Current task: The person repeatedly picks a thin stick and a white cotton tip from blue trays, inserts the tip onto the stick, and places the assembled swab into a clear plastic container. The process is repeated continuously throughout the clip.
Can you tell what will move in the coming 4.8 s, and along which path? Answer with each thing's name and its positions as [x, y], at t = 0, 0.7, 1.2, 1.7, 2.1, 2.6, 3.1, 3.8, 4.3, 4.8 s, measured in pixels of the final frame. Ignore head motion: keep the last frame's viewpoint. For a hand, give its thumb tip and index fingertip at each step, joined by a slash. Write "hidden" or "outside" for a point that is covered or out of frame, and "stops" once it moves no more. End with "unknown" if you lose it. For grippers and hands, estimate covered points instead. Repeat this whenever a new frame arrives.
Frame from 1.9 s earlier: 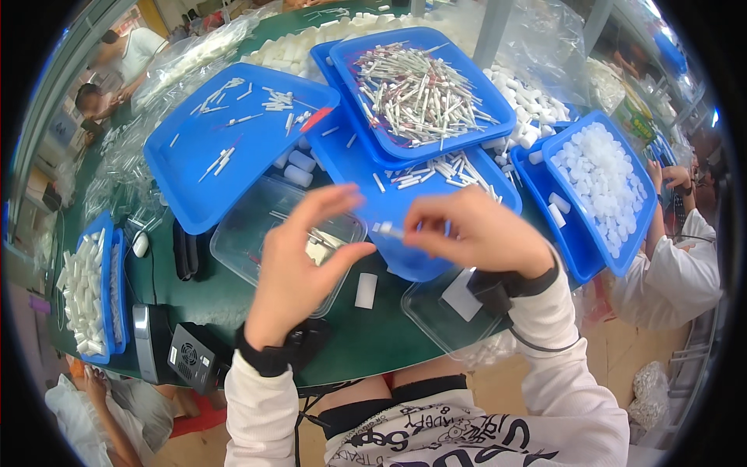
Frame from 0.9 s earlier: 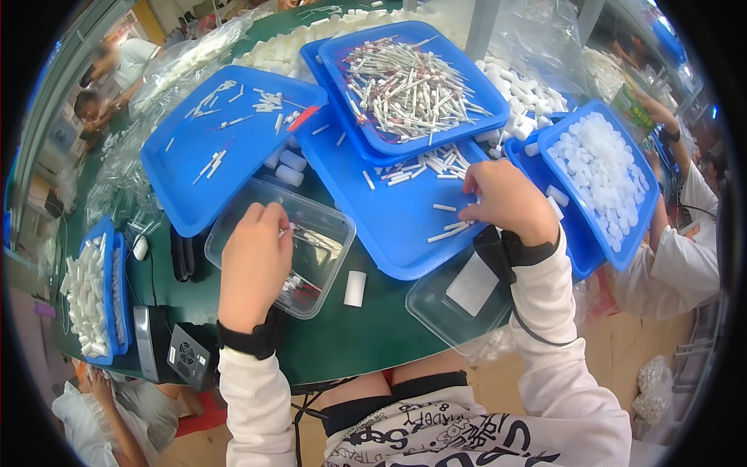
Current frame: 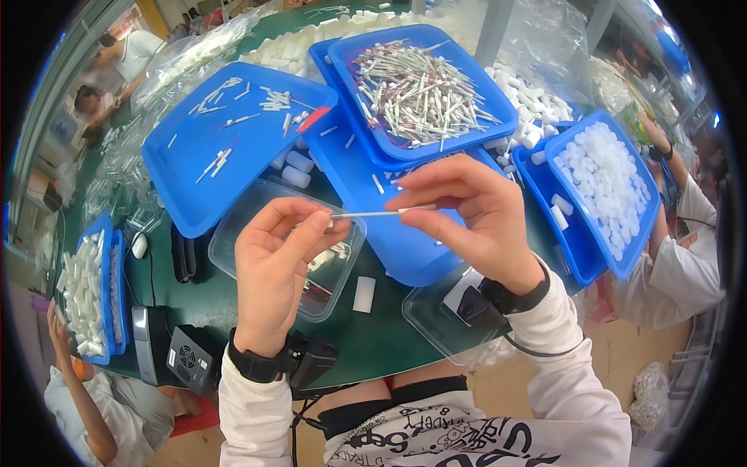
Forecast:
thin stick with white collar: [356, 215] [357, 210] [369, 219] [365, 223] [369, 232] [375, 231] hidden hidden hidden hidden
small white sleeve tip: [417, 208] [415, 202] [400, 209] [390, 216] [387, 231] [385, 229] hidden hidden hidden hidden
thin stick with white collar: hidden hidden hidden hidden hidden hidden hidden [300, 283] [281, 244] [259, 192]
left hand: [317, 216]/[320, 209] [315, 214]/[315, 206] [348, 231]/[344, 214] [350, 236]/[353, 223] [352, 241]/[354, 227] [359, 242]/[360, 230] [293, 252]/[290, 238] [297, 294]/[291, 276] [303, 288]/[299, 278] [273, 194]/[275, 192]
right hand: [412, 218]/[405, 183] [413, 211]/[409, 188] [401, 215]/[399, 196] [400, 222]/[393, 211] [395, 238]/[389, 220] [388, 237]/[378, 220] [428, 85]/[429, 63] [300, 397]/[295, 391] [333, 347]/[336, 334] [449, 211]/[450, 200]

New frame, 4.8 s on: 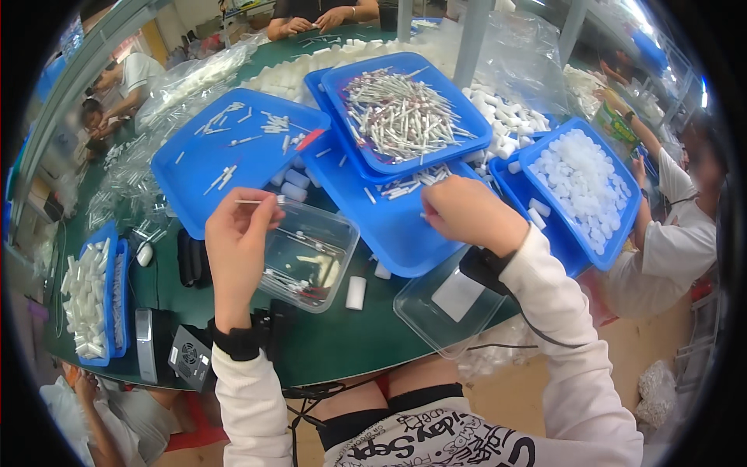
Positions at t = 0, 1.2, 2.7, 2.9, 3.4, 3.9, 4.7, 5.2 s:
thin stick with white collar: [261, 202] [307, 220] [374, 176] hidden hidden hidden hidden hidden
small white sleeve tip: hidden [353, 225] [386, 179] hidden hidden hidden hidden hidden
thin stick with white collar: hidden hidden hidden hidden hidden hidden [275, 215] [319, 223]
small white sleeve tip: hidden hidden hidden hidden [454, 203] [416, 175] [362, 219] [365, 222]
thin stick with white collar and red wire: hidden hidden hidden hidden hidden hidden [277, 222] [314, 239]
left hand: [273, 204]/[275, 203] [294, 218]/[300, 205] [304, 243]/[288, 208] [302, 269]/[293, 241] [301, 289]/[302, 281] [289, 283]/[292, 280] [235, 205]/[242, 195] [268, 212]/[280, 197]
right hand: [429, 219]/[430, 209] [357, 233]/[341, 224] [383, 194]/[382, 166] [406, 145]/[411, 110] [453, 209]/[455, 197] [424, 183]/[428, 179] [381, 227]/[369, 216] [373, 227]/[356, 220]

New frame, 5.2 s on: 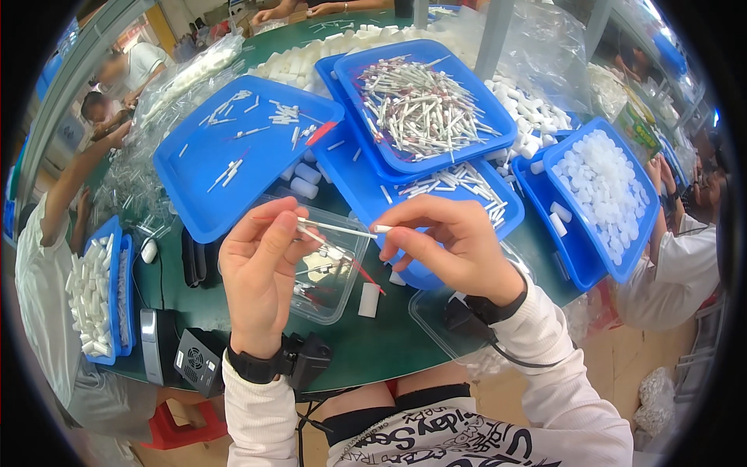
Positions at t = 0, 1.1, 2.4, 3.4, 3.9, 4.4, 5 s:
thin stick with white collar: [333, 228] [364, 241] hidden hidden hidden hidden hidden
thin stick with white collar and red wire: [327, 245] [379, 258] [362, 212] [350, 228] [352, 225] [350, 236] [358, 242]
small white sleeve tip: hidden hidden hidden hidden hidden [403, 227] [380, 234]
left hand: [276, 217]/[290, 198] [340, 240]/[341, 232] [339, 229]/[360, 217] [333, 227]/[340, 218] [345, 229]/[359, 216] [323, 238]/[362, 220] [352, 250]/[352, 232]
right hand: [392, 235]/[374, 227] [390, 245]/[388, 235] [442, 144]/[453, 114] [481, 213]/[479, 204] [478, 202]/[470, 188] [414, 235]/[399, 195] [393, 239]/[390, 232]

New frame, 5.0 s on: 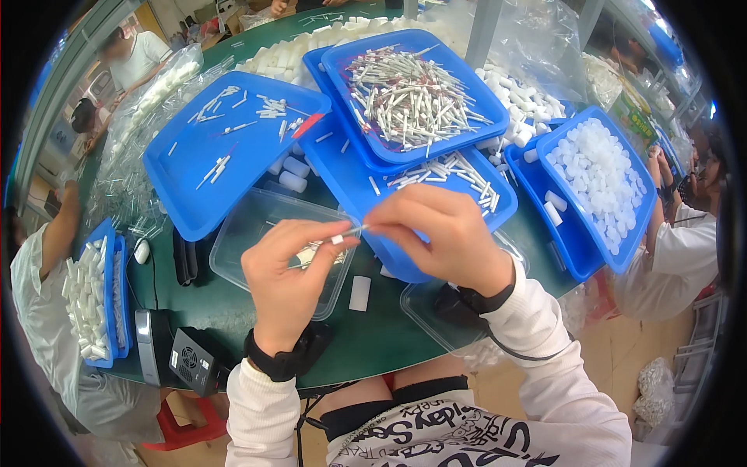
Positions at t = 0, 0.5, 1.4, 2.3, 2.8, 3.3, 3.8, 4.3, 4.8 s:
thin stick with white collar: hidden hidden [307, 262] [321, 225] [353, 224] [348, 215] [351, 218] [349, 232] hidden
small white sleeve tip: hidden hidden hidden hidden [474, 193] [392, 201] [395, 206] hidden hidden
left hand: [340, 243]/[340, 225] [340, 246]/[343, 235] [307, 271]/[308, 245] [298, 230]/[298, 221] [321, 237]/[320, 222] [312, 231]/[310, 217] [319, 234]/[317, 219] [339, 245]/[339, 227] [287, 238]/[274, 210]
right hand: [381, 231]/[378, 224] [384, 243]/[376, 240] [429, 126]/[440, 87] [482, 204]/[474, 193] [483, 193]/[481, 190] [395, 210]/[385, 196] [401, 213]/[392, 202] [375, 234]/[374, 222] [411, 140]/[415, 111]

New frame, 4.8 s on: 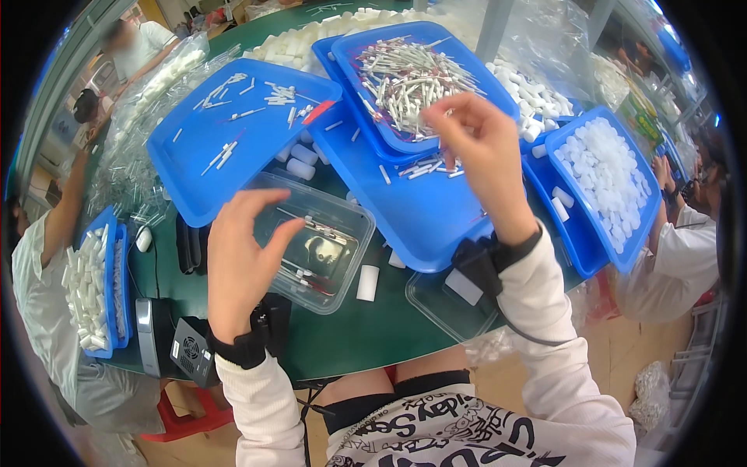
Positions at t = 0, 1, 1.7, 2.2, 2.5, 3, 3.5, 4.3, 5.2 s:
thin stick with white collar: hidden [340, 216] [340, 211] [342, 208] [344, 210] [348, 212] [352, 215] [368, 229] [447, 205]
small white sleeve tip: hidden hidden [397, 210] [395, 207] [397, 204] [396, 211] [395, 206] [383, 227] [451, 200]
left hand: [295, 226]/[282, 197] [316, 221]/[304, 210] [313, 213]/[303, 205] [318, 211]/[308, 208] [321, 215]/[307, 211] [324, 221]/[315, 213] [336, 227]/[328, 216] [356, 237]/[363, 223] [301, 274]/[299, 253]
right hand: [424, 130]/[427, 101] [430, 190]/[421, 183] [407, 214]/[387, 204] [403, 215]/[384, 201] [404, 212]/[383, 201] [405, 214]/[381, 207] [405, 211]/[383, 205] [389, 229]/[379, 211] [485, 160]/[489, 152]

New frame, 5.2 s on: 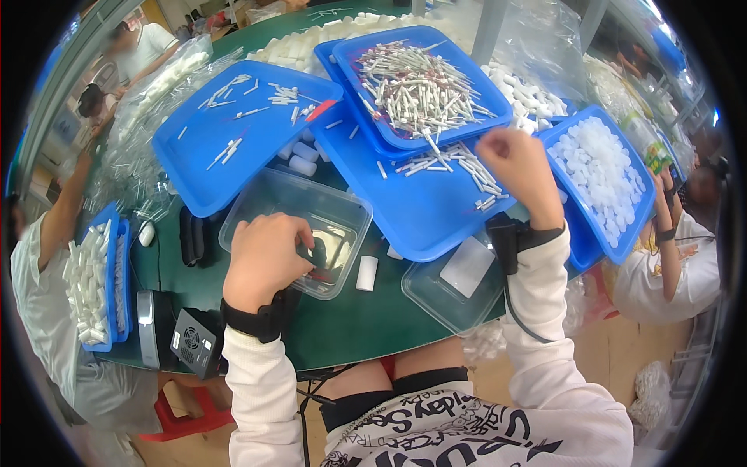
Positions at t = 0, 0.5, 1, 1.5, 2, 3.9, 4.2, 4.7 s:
thin stick with white collar: hidden [298, 222] [329, 198] [354, 198] [356, 205] hidden hidden hidden
thin stick with white collar: hidden hidden hidden hidden hidden [298, 232] [305, 228] [328, 202]
left hand: [301, 267]/[300, 247] [292, 228]/[293, 218] [300, 203]/[300, 188] [324, 211]/[315, 198] [325, 216]/[314, 205] [290, 240]/[292, 221] [290, 234]/[290, 223] [315, 207]/[310, 192]
right hand: [479, 157]/[483, 149] [473, 186]/[469, 175] [476, 189]/[478, 180] [480, 164]/[477, 155] [408, 209]/[397, 194] [475, 159]/[472, 145] [478, 181]/[480, 171] [472, 163]/[475, 162]

